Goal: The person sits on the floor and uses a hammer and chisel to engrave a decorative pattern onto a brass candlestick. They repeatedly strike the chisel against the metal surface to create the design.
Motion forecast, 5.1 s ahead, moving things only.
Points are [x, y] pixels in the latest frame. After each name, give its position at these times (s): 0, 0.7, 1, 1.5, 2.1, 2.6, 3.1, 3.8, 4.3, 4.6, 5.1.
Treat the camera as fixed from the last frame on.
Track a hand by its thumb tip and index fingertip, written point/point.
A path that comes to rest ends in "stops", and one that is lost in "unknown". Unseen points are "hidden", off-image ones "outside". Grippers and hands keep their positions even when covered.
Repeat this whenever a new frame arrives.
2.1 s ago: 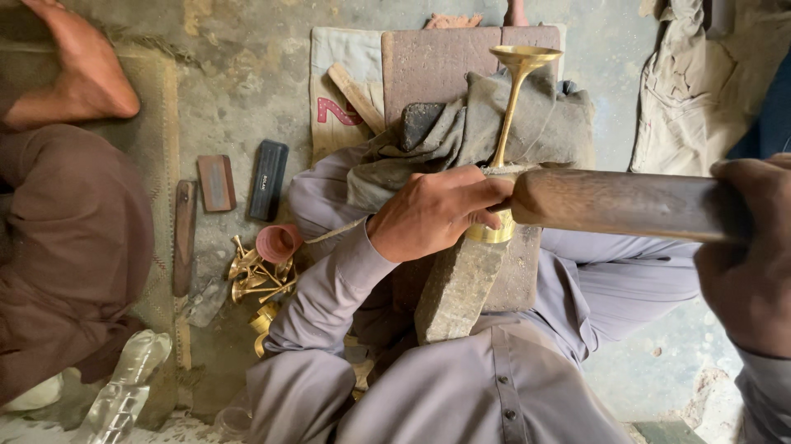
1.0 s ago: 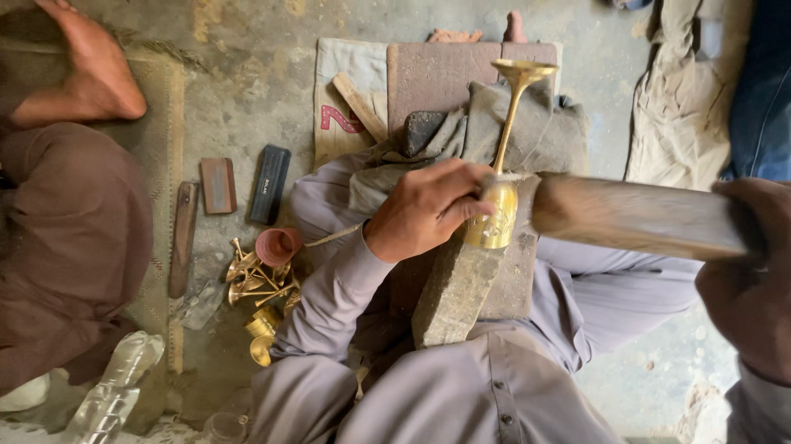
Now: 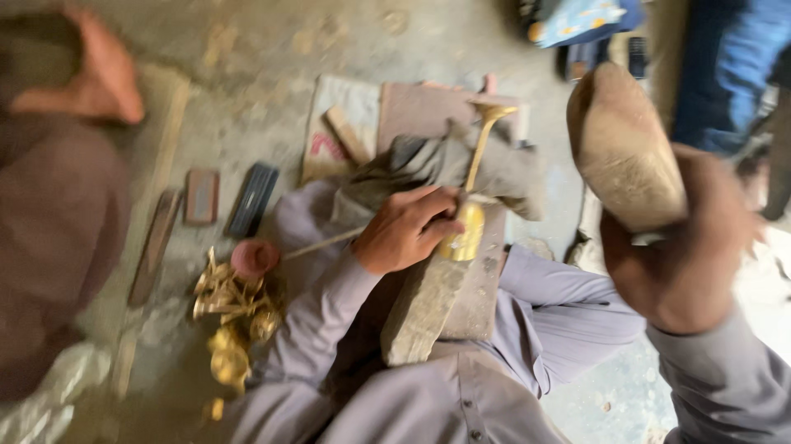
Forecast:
wooden mallet stick: [637, 173] [604, 246] [597, 257] [565, 306] [577, 294] [600, 198] [573, 207] [529, 102] [507, 89] [531, 123] [536, 137]
small metal chisel: hidden hidden [363, 213] [352, 222] [440, 202] [473, 195] [450, 183] [421, 168] [425, 167] [432, 177] [440, 177]
left hand: [463, 225]/[454, 204] [438, 227]/[433, 208] [385, 231]/[377, 215] [379, 239]/[364, 217] [457, 210]/[446, 195] [489, 216]/[472, 196] [474, 204]/[462, 193] [445, 184]/[430, 180] [450, 185]/[435, 187] [454, 184]/[437, 186] [459, 190]/[443, 187]
right hand: [613, 202]/[641, 155] [601, 246]/[615, 219] [578, 284]/[604, 274] [549, 313]/[560, 316] [557, 298]/[565, 304] [622, 223]/[651, 197] [624, 229]/[628, 205] [573, 120]/[566, 83] [550, 98]/[554, 80] [558, 108]/[552, 85] [583, 119]/[575, 101]

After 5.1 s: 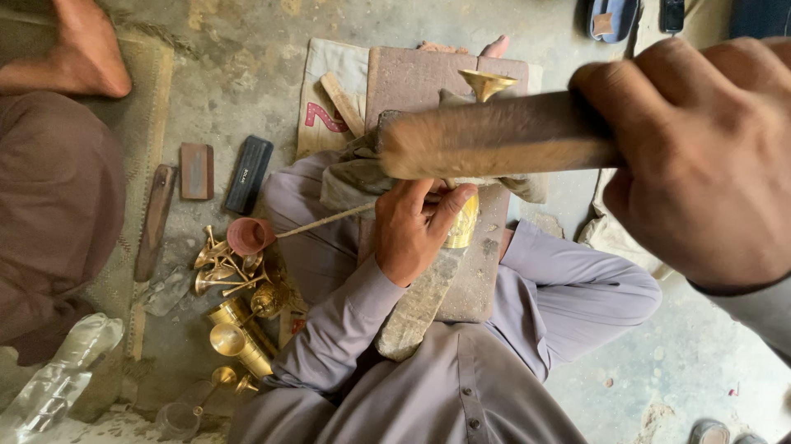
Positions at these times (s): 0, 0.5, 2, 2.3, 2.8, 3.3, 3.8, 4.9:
wooden mallet stick: [556, 133] [590, 120] [632, 191] [625, 200] [622, 204] [643, 193] [636, 220] [647, 252]
small metal chisel: [450, 175] [459, 177] [471, 194] [475, 193] [483, 191] [490, 190] [499, 197] [519, 190]
left hand: [470, 190]/[453, 186] [479, 193]/[459, 187] [487, 208]/[470, 194] [489, 209]/[473, 196] [494, 212]/[479, 196] [500, 213]/[487, 192] [508, 215]/[499, 188] [503, 218]/[513, 184]
right hand: [612, 113]/[603, 92] [635, 145]/[629, 106] [654, 201]/[667, 167] [664, 203]/[674, 177] [663, 215]/[661, 176] [662, 224]/[667, 183] [659, 243]/[671, 210] [593, 290]/[636, 252]

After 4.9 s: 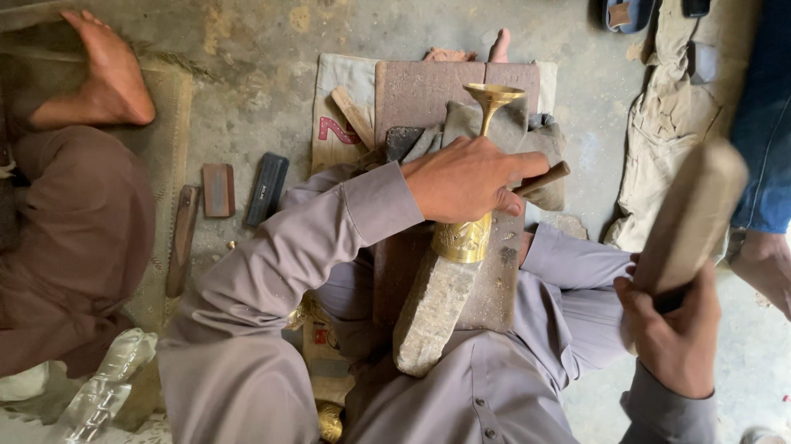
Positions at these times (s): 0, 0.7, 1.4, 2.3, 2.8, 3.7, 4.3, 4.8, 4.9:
wooden mallet stick: [677, 241] [684, 232] [733, 201] [678, 214] [695, 203] [643, 199] [615, 216] [591, 200] [597, 210]
small metal chisel: [539, 183] [540, 200] [530, 197] [513, 201] [504, 201] hidden hidden hidden hidden
left hand: [523, 213]/[532, 177] [519, 219]/[537, 192] [519, 220]/[527, 188] [508, 225]/[511, 192] [504, 227]/[504, 196] [488, 225]/[487, 200] [469, 220]/[476, 194] [468, 215]/[461, 191] [466, 207]/[458, 185]
right hand: [620, 282]/[665, 241] [659, 265]/[704, 217] [672, 259]/[707, 199] [700, 248]/[704, 180] [694, 244]/[706, 176] [692, 234]/[676, 165] [655, 247]/[653, 170] [640, 229]/[626, 168] [650, 221]/[633, 169]

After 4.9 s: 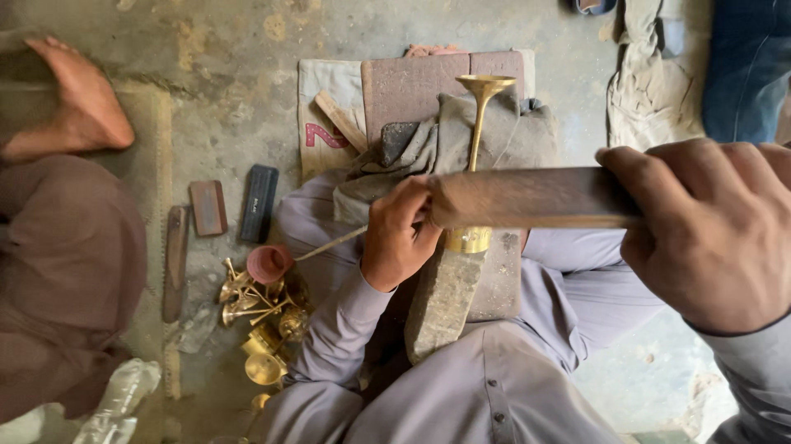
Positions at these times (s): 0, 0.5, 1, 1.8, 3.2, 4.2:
wooden mallet stick: [587, 197] [609, 146] [626, 258] [461, 242] [637, 186] [553, 64]
small metal chisel: hidden [449, 175] [396, 315] [375, 331] [428, 170] [440, 149]
engraved brass goblet-shaped candlestick: [473, 165] [473, 165] [473, 165] [446, 173] [453, 130] [453, 130]
left hand: [456, 207]/[446, 185] [468, 194]/[454, 174] [411, 317]/[408, 300] [383, 336]/[393, 322] [457, 185]/[436, 160] [460, 166]/[441, 154]
right hand: [640, 203]/[618, 154] [672, 170]/[652, 105] [577, 281]/[603, 259] [438, 268]/[473, 228] [604, 243]/[636, 177] [611, 73]/[585, 43]

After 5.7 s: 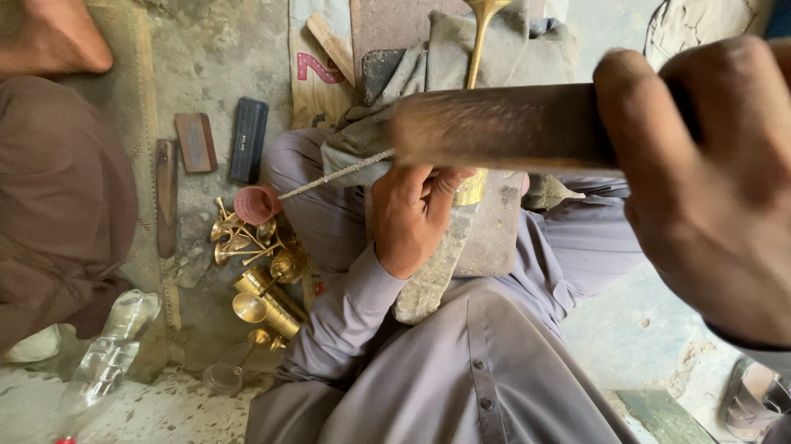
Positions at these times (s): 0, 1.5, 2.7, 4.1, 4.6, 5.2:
wooden mallet stick: [575, 126] [597, 202] [668, 214] [703, 156] [711, 151] [682, 185]
small metal chisel: [431, 183] hidden [518, 150] [534, 175] [536, 177] [537, 182]
left hand: [464, 172]/[453, 160] [462, 190]/[457, 174] [533, 171]/[527, 128] [532, 204]/[529, 169] [533, 206]/[526, 169] [535, 204]/[532, 177]
right hand: [650, 126]/[626, 75] [649, 200]/[650, 131] [635, 248]/[672, 250] [687, 204]/[713, 163] [685, 208]/[713, 168] [688, 216]/[716, 172]

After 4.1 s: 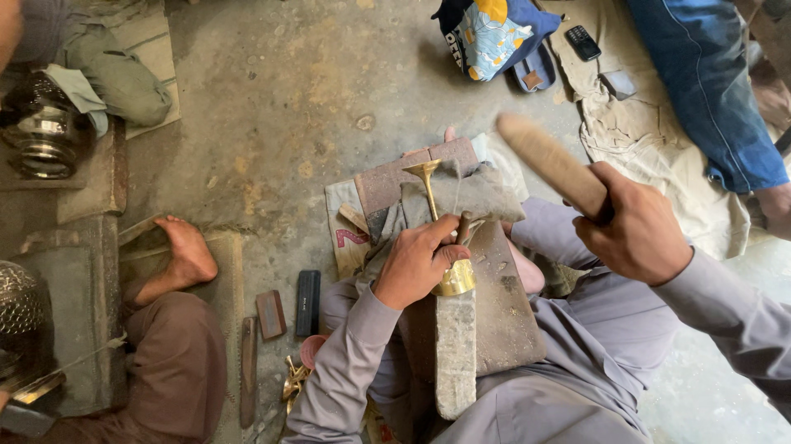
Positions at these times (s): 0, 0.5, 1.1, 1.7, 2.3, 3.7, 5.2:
wooden mallet stick: [571, 179] [575, 174] [571, 201] [573, 216] [590, 202] [591, 236] [598, 284]
small metal chisel: [462, 231] [463, 231] [464, 233] [465, 238] [463, 246] [455, 258] [463, 146]
left hand: [471, 250]/[458, 228] [471, 250]/[457, 229] [470, 248]/[460, 231] [468, 254]/[465, 230] [453, 256]/[467, 236] [441, 262]/[458, 249] [480, 160]/[470, 156]
right hand: [586, 212]/[580, 180] [591, 216]/[585, 183] [593, 219]/[582, 184] [590, 226]/[581, 192] [575, 226]/[573, 195] [585, 229]/[586, 195] [587, 314]/[606, 296]

